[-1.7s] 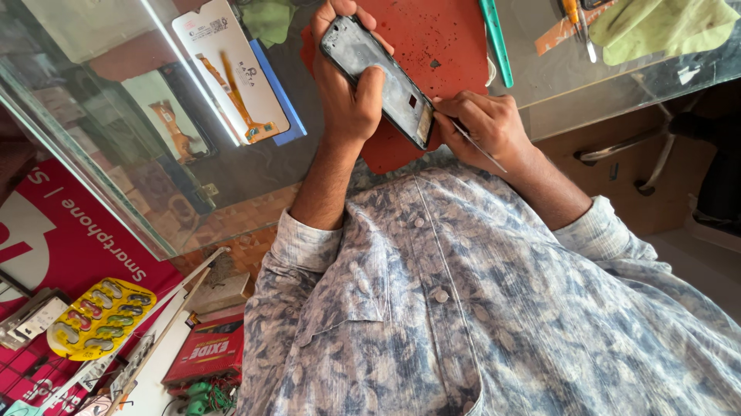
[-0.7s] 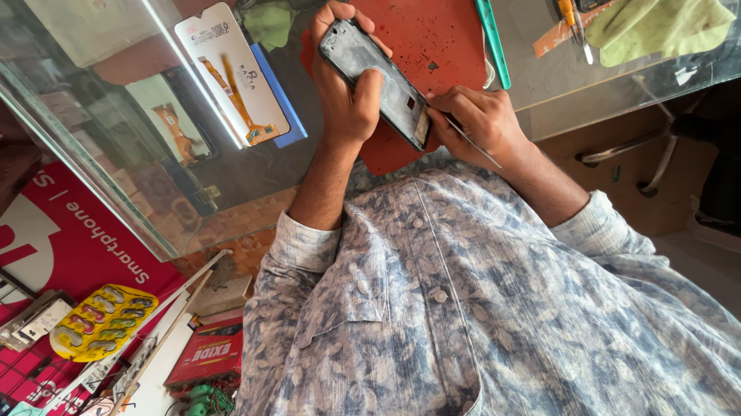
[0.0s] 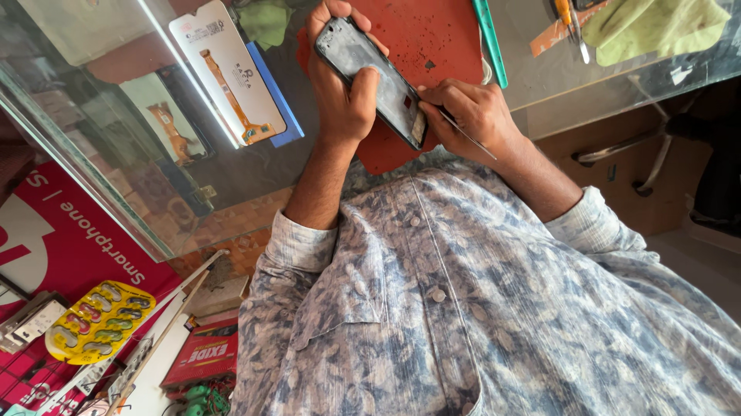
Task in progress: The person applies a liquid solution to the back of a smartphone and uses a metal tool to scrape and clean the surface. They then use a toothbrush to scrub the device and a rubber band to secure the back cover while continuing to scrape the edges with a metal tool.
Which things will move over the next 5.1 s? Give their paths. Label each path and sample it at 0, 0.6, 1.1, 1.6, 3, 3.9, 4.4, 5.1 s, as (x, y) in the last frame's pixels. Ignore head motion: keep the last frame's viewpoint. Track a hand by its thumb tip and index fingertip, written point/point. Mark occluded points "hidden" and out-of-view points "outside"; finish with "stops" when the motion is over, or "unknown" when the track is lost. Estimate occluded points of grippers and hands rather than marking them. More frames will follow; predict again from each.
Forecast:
grey phone frame without screen: (370, 83) (368, 78) (368, 74) (379, 65) (388, 66) stops
thin metal scraping tool: (460, 129) (454, 132) (464, 139) (472, 134) (507, 113) (511, 111) (508, 109) (503, 102)
left hand: (364, 67)/(353, 11) (361, 61)/(350, 5) (357, 52)/(350, 6) (367, 29)/outside (375, 35)/outside (377, 36)/outside (378, 38)/outside (379, 37)/outside
right hand: (423, 105)/(428, 96) (433, 115)/(433, 93) (450, 125)/(451, 119) (449, 130)/(445, 117) (448, 129)/(448, 115) (449, 124)/(447, 110) (441, 118)/(441, 102) (441, 111)/(442, 102)

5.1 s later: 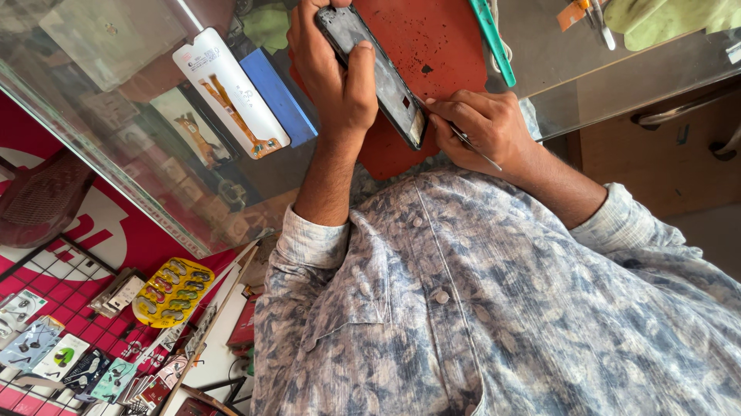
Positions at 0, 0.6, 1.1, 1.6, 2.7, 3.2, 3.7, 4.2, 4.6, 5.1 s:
grey phone frame without screen: (374, 77) (375, 77) (375, 79) (375, 79) (368, 77) (348, 81) stops
thin metal scraping tool: (462, 136) (460, 134) (457, 136) (455, 138) (398, 66) stops
green toothbrush: (493, 39) (493, 39) (493, 39) (493, 39) (493, 39) outside (420, 83) (444, 104) (428, 98) (444, 111)
left hand: (361, 47)/(345, 1) (361, 43)/outside (361, 45)/(345, 1) (361, 47)/(345, 4) (356, 55)/outside (328, 51)/(295, 11) (330, 50)/(303, 4) stops
right hand: (435, 117)/(434, 108) (433, 113)/(436, 105) (435, 113)/(433, 105) (431, 113)/(430, 104) (520, 10)/outside outside (436, 114)/(394, 86) (453, 130)/(409, 102) (446, 124)/(404, 94) (453, 127)/(409, 95)

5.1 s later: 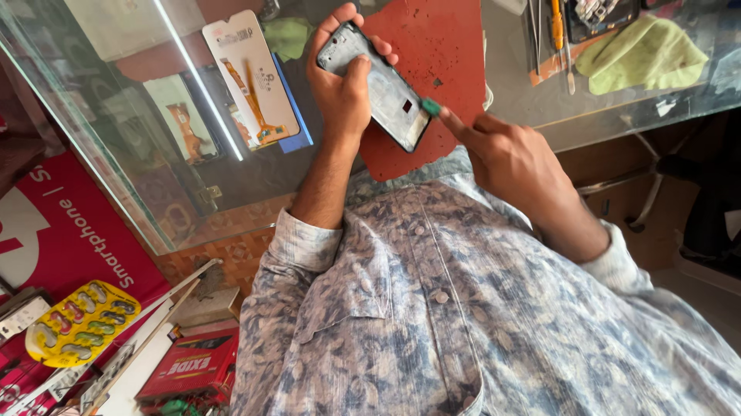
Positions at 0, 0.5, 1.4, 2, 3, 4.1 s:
grey phone frame without screen: (375, 87) (365, 82) (374, 118) (378, 116) (368, 125) (367, 118)
green toothbrush: (456, 124) (458, 110) (459, 116) (453, 116) (507, 81) (463, 100)
left hand: (362, 56)/(351, 12) (354, 58)/(321, 13) (419, 127)/(356, 101) (424, 130)/(363, 97) (413, 155)/(344, 108) (390, 134)/(337, 67)
right hand: (467, 134)/(436, 100) (472, 132)/(444, 93) (471, 136)/(440, 97) (473, 134)/(442, 90) (489, 99)/(483, 76) (460, 114)/(449, 99)

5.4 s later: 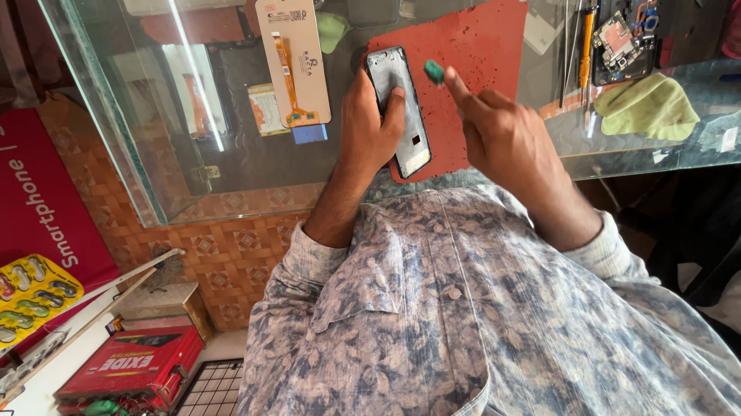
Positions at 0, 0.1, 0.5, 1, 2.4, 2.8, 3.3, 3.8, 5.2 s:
grey phone frame without screen: (399, 111) (401, 111) (400, 111) (398, 107) (409, 91) (423, 98) (506, 81) (671, 14) (694, 42)
green toothbrush: (456, 92) (447, 76) (470, 116) (470, 121) (456, 104) (515, 55) stops
smartphone with yellow battery and rubber band: hidden hidden hidden hidden hidden hidden hidden outside (497, 106)
left hand: (398, 88)/(385, 62) (399, 88)/(386, 63) (397, 87)/(382, 58) (392, 81)/(381, 58) (412, 73)/(389, 31) (379, 61)/(434, 49) (453, 94)/(471, 30) (435, 85)/(428, 38) (513, 185)/(486, 50)
right hand: (468, 116)/(447, 73) (455, 100)/(438, 56) (485, 143)/(464, 103) (483, 149)/(462, 105) (479, 139)/(462, 90) (520, 113)/(549, 50) (483, 140)/(548, 54) (634, 45)/(722, 1) (513, 165)/(524, 110)

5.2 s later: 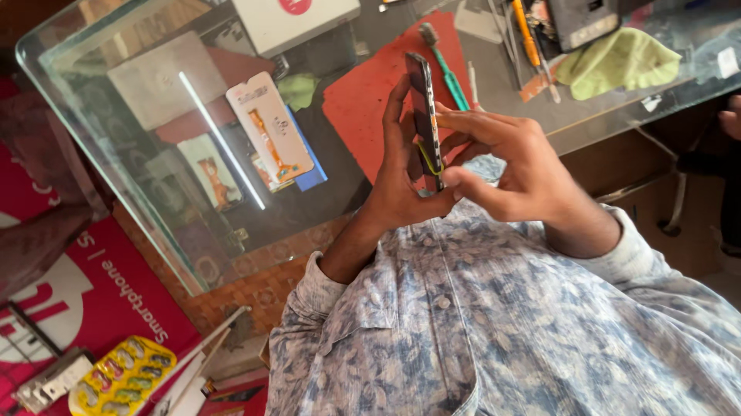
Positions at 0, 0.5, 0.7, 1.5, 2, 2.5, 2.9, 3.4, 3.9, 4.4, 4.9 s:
smartphone with yellow battery and rubber band: (426, 122) (437, 135) (435, 134) (431, 133) (428, 131) (430, 132) (426, 129) (429, 131) (406, 147) (396, 128) (387, 130)
left hand: (463, 186)/(402, 81) (468, 204)/(407, 95) (473, 205)/(403, 97) (474, 198)/(395, 98) (471, 193)/(391, 96) (460, 200)/(397, 94) (465, 195)/(390, 91) (458, 202)/(403, 94) (397, 189)/(435, 133) (391, 144)/(408, 103) (402, 139)/(383, 98)
right hand: (446, 170)/(441, 121) (463, 141)/(459, 141) (461, 142)/(461, 143) (458, 143)/(465, 147) (455, 139)/(461, 142) (454, 132)/(453, 140) (452, 132)/(456, 141) (452, 133)/(451, 139) (464, 120)/(463, 126) (436, 131)/(435, 117) (416, 166)/(409, 134)

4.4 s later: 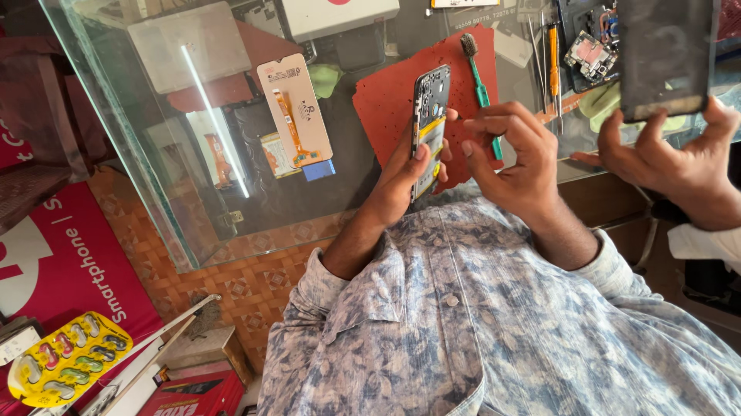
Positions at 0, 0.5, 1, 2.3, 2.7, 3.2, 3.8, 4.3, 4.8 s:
green toothbrush: (482, 92) (482, 92) (482, 92) (482, 92) (482, 92) (539, 59) (527, 66) stops
smartphone with yellow battery and rubber band: (430, 132) (420, 132) (419, 132) (413, 123) (429, 146) (408, 118) (420, 118) (433, 105) (434, 105)
left hand: (424, 146)/(444, 109) (434, 143)/(420, 101) (378, 146)/(391, 88) (389, 127)/(396, 83) (366, 139)/(391, 107) (375, 145)/(371, 111) (424, 163)/(418, 113) (446, 144)/(433, 99) (447, 141)/(434, 100)
right hand: (470, 140)/(473, 126) (446, 171)/(446, 139) (460, 154)/(457, 140) (427, 179)/(450, 107) (465, 170)/(444, 105) (553, 91)/(567, 86) (534, 99)/(556, 94) (515, 96)/(526, 93) (525, 139)/(548, 145)

